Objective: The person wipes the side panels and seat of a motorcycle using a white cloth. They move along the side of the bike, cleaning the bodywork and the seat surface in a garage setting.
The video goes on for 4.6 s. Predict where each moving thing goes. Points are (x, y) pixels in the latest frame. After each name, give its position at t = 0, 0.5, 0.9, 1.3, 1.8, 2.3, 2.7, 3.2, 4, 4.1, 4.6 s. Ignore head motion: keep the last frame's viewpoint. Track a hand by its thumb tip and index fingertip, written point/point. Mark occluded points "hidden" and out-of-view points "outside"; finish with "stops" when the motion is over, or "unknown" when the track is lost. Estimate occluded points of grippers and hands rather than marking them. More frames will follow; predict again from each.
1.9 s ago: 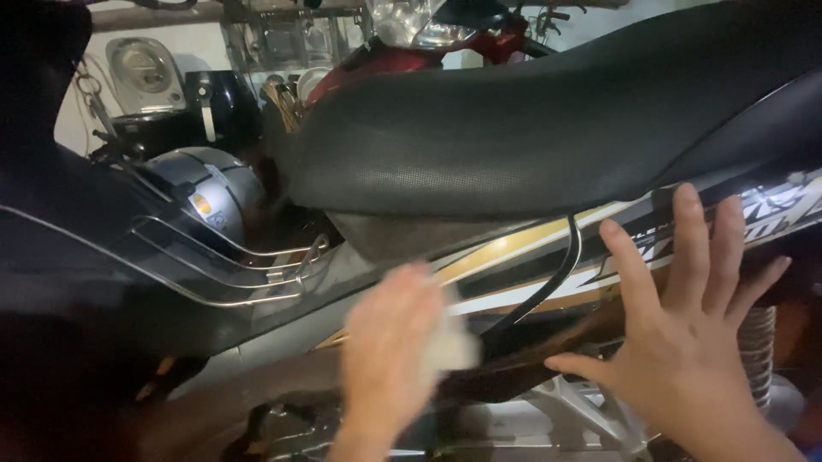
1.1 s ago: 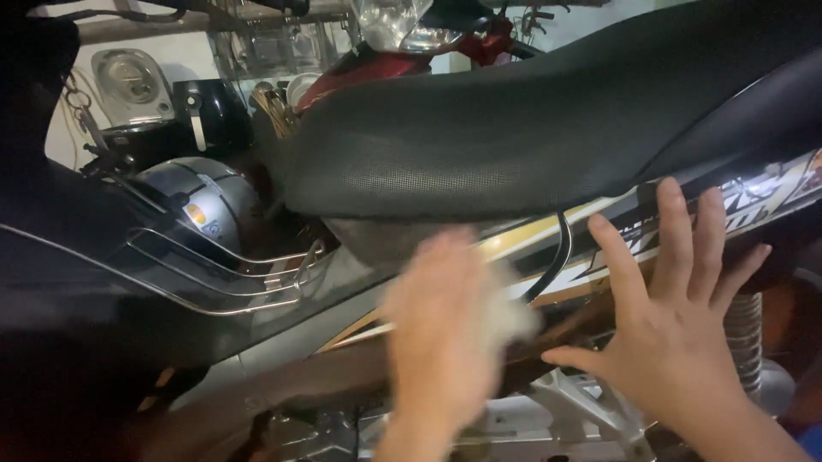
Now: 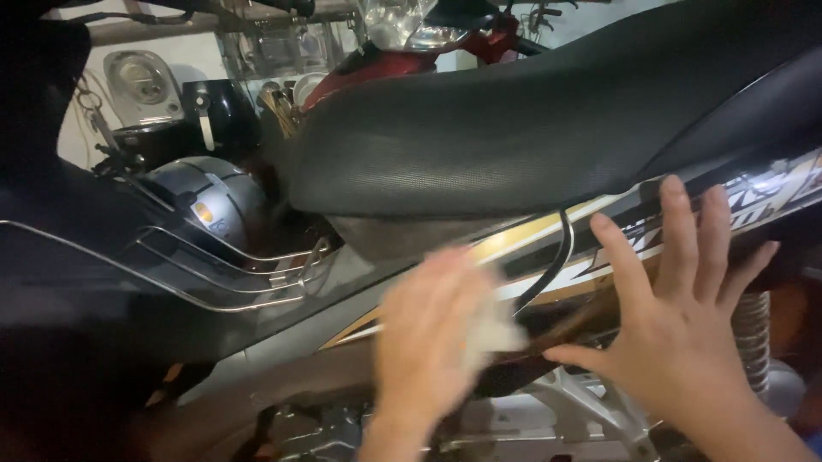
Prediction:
white cleaning cloth: (470, 317) (446, 316) (504, 307) (479, 308) (494, 309) (531, 312) (456, 331) (459, 337) (425, 343) (387, 353) (386, 351)
left hand: (463, 317)/(472, 280) (454, 322)/(453, 272) (506, 323)/(511, 268) (464, 296)/(468, 263) (468, 301)/(466, 262) (500, 323)/(516, 266) (469, 332)/(461, 284) (471, 337)/(473, 293) (430, 351)/(433, 305) (394, 359)/(391, 310) (396, 354)/(391, 305)

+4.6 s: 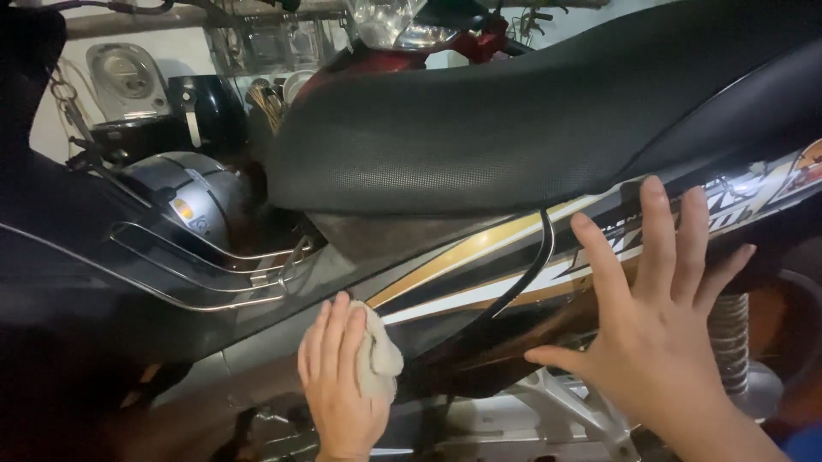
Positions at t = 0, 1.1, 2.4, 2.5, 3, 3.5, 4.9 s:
white cleaning cloth: (366, 350) (388, 332) (383, 344) (356, 347) (383, 355) (391, 370) (413, 326)
left hand: (377, 354)/(371, 303) (411, 332)/(406, 288) (388, 351)/(386, 299) (364, 359)/(353, 304) (388, 353)/(382, 315) (403, 373)/(410, 333) (417, 330)/(419, 291)

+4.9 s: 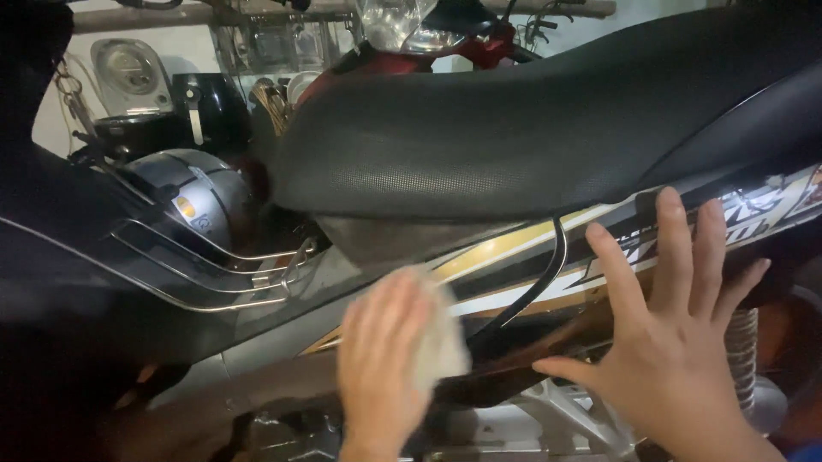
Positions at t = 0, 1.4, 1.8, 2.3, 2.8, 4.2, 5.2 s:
white cleaning cloth: (421, 332) (512, 318) (530, 333) (497, 309) (424, 311) (391, 317) (456, 333)
left hand: (424, 337)/(427, 296) (518, 337)/(539, 300) (546, 334)/(559, 309) (487, 311)/(490, 263) (426, 306)/(429, 276) (408, 300)/(411, 286) (485, 337)/(483, 298)
right hand: (545, 383)/(594, 235) (571, 372)/(595, 238) (555, 365)/(594, 236) (557, 382)/(596, 234) (552, 384)/(598, 235) (542, 377)/(590, 235) (541, 358)/(593, 235)

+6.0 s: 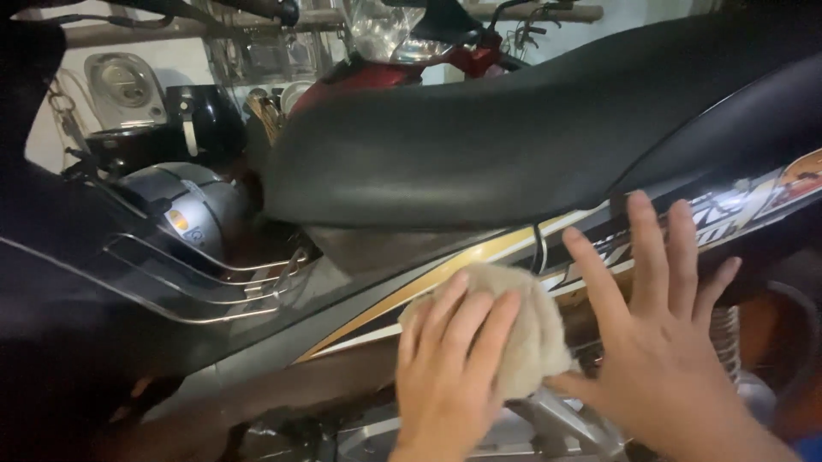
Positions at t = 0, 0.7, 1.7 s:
white cleaning cloth: (501, 329) (572, 293) (784, 211)
left hand: (499, 340)/(509, 297) (549, 335)/(562, 281) (403, 313)/(398, 270)
right hand: (543, 386)/(568, 239) (600, 314)/(616, 257) (707, 257)/(760, 184)

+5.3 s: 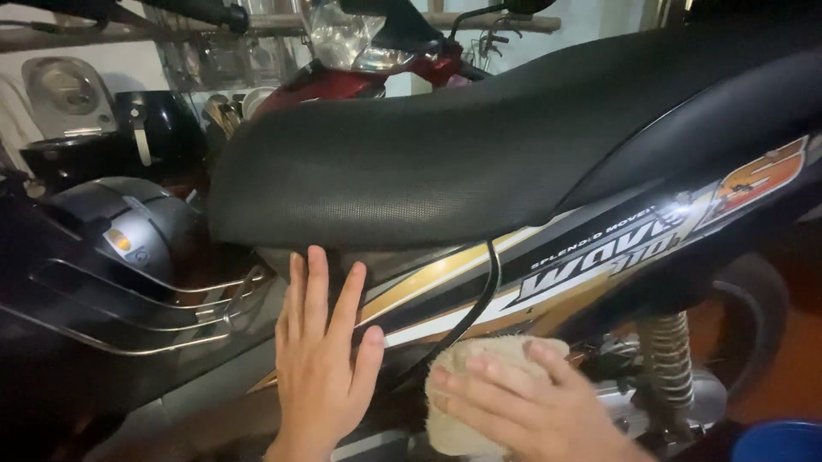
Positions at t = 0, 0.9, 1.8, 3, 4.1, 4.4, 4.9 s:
white cleaning cloth: (491, 393) (573, 306) (683, 248) (632, 283) (747, 202) (603, 295) (599, 285)
right hand: (484, 415)/(458, 379) (567, 317)/(557, 328) (618, 277)/(624, 265) (592, 309)/(599, 327) (691, 208)/(678, 205) (588, 312)/(558, 289) (587, 319)/(563, 293)

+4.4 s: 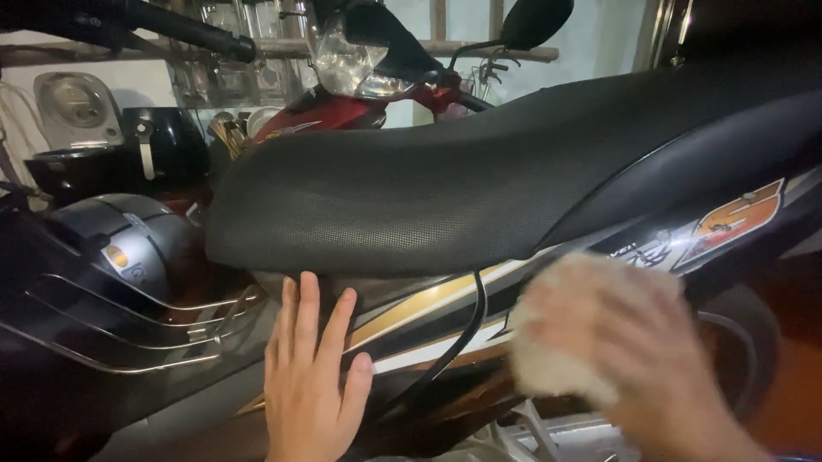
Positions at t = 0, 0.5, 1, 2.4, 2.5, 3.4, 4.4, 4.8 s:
white cleaning cloth: (588, 326) (583, 316) (606, 320) (582, 315) (673, 255) (592, 311) (624, 316) (551, 370)
right hand: (574, 342)/(544, 319) (572, 350)/(549, 324) (604, 348)/(568, 324) (540, 339)/(538, 347) (634, 304)/(634, 275) (570, 337)/(555, 308) (574, 340)/(585, 355) (537, 399)/(523, 373)

